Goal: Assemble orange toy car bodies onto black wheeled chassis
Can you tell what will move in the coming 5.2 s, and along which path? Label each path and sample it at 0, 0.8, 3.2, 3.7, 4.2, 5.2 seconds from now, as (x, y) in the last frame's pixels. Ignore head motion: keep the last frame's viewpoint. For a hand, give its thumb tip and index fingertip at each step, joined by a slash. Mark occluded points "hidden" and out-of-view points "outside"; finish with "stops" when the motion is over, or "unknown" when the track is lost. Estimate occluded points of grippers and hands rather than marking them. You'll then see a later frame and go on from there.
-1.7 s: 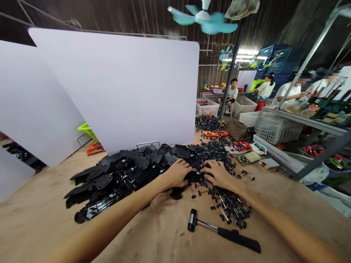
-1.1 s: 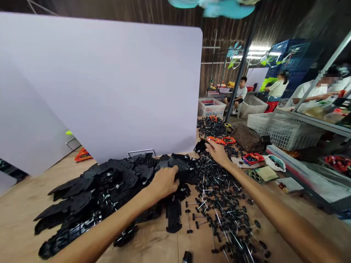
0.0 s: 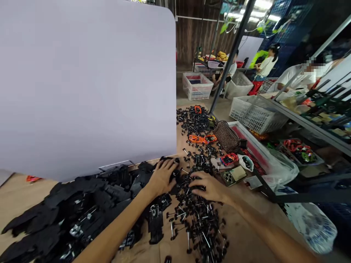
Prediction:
red toy car: (230, 159) hidden (254, 208) (260, 214) stops
pile of black wheel axles: (199, 208) (197, 194) (207, 205) stops
white smartphone: (218, 163) (218, 163) (223, 161) (234, 167) (236, 174) (259, 183)
olive and beige flat case: (234, 175) (234, 175) (234, 175) (234, 175) (242, 174) (255, 182)
small grey box: (253, 182) (253, 182) (253, 182) (253, 181) (253, 181) (277, 194)
left hand: (173, 181)/(178, 167) (199, 158)/(194, 155) (221, 174)/(219, 158) (236, 182)/(228, 165) (232, 183)/(227, 171) (260, 188)/(248, 175)
right hand: (196, 187)/(192, 184) (211, 149)/(209, 147) (255, 220)/(248, 200) (256, 188)/(252, 174) (269, 197)/(263, 182) (275, 200)/(277, 200)

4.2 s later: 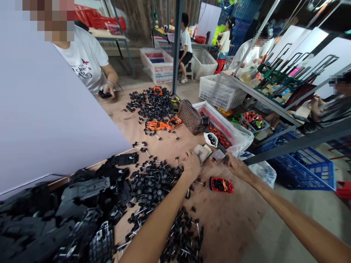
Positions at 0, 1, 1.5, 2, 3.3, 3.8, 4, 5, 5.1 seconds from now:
pile of black wheel axles: (159, 205) (159, 205) (159, 205) (159, 205) (159, 205) (151, 222) (140, 225) (145, 205) (143, 208)
white smartphone: (200, 153) (222, 156) (221, 157) (220, 157) (223, 159) stops
olive and beige flat case: (207, 152) (219, 156) (220, 160) stops
small grey box: (218, 156) (236, 161) hidden hidden hidden hidden hidden hidden hidden
left hand: (198, 164)/(193, 153) (223, 161)/(213, 152) (222, 157)/(217, 153) (215, 168)/(214, 159) (209, 203)/(211, 183) (163, 172)/(162, 166) (156, 181)/(158, 179) (141, 173)/(147, 163) (135, 166)/(143, 159)
right hand: (230, 166)/(225, 154) (234, 167)/(236, 167) (221, 159)/(224, 160) (223, 161)/(220, 153) (217, 180)/(220, 179) (172, 176)/(170, 170) (168, 185)/(163, 180) (152, 155)/(151, 155) (155, 166)/(154, 167)

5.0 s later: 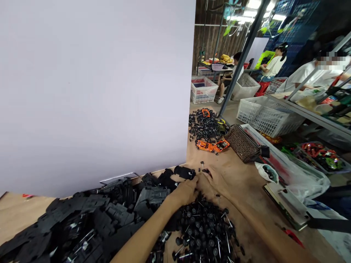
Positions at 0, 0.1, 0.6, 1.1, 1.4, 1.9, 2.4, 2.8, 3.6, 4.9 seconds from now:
pile of black wheel axles: (206, 230) (205, 232) (208, 242) (207, 240) (211, 254) outside outside outside outside outside
pile of black toy chassis: (96, 223) (96, 223) (96, 223) (98, 238) (94, 241) (101, 230) (105, 233) (93, 244) stops
left hand: (195, 191)/(199, 181) (191, 182)/(196, 176) (186, 181)/(190, 175) (134, 197)/(137, 188) (172, 232)/(179, 201) (170, 209)/(175, 196) outside/(146, 257) outside outside outside
right hand: (204, 173)/(202, 173) (208, 187)/(205, 187) (196, 187)/(194, 182) (187, 191)/(185, 182) (194, 196)/(192, 195) (188, 213)/(185, 209) (173, 244)/(169, 223) (209, 200)/(205, 191) (196, 241)/(191, 220) outside/(232, 236)

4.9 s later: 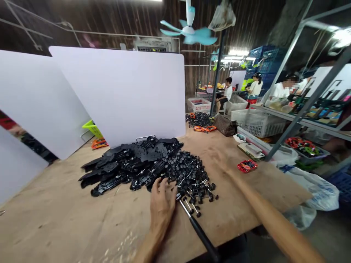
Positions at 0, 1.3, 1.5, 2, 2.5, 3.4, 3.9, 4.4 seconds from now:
black-handled mallet: (195, 224) (194, 228) (158, 227) (143, 214) (143, 214) (143, 214) (143, 214) hidden
pile of black wheel axles: (189, 178) (189, 175) (187, 176) (181, 172) (181, 172) (179, 173) (181, 177) (185, 176)
left hand: (175, 185)/(169, 177) (180, 216)/(166, 201) (146, 217)/(133, 209) (196, 219)/(177, 184) (197, 198)/(189, 176) (200, 197)/(198, 187) (208, 188)/(203, 176) (203, 150)/(202, 146)
right hand: (209, 153)/(208, 149) (204, 177)/(204, 165) (191, 206)/(194, 178) (186, 187)/(188, 171) (186, 153)/(186, 151) (188, 155)/(186, 151) (230, 158)/(230, 157) (201, 152)/(200, 145)

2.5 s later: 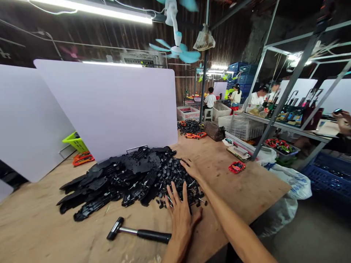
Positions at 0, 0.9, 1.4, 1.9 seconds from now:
left hand: (195, 206)/(185, 184) (198, 204)/(195, 194) (205, 194)/(199, 182) (196, 157)/(195, 154)
right hand: (181, 162)/(180, 159) (182, 163)/(180, 159) (222, 162)/(222, 161) (195, 159)/(193, 152)

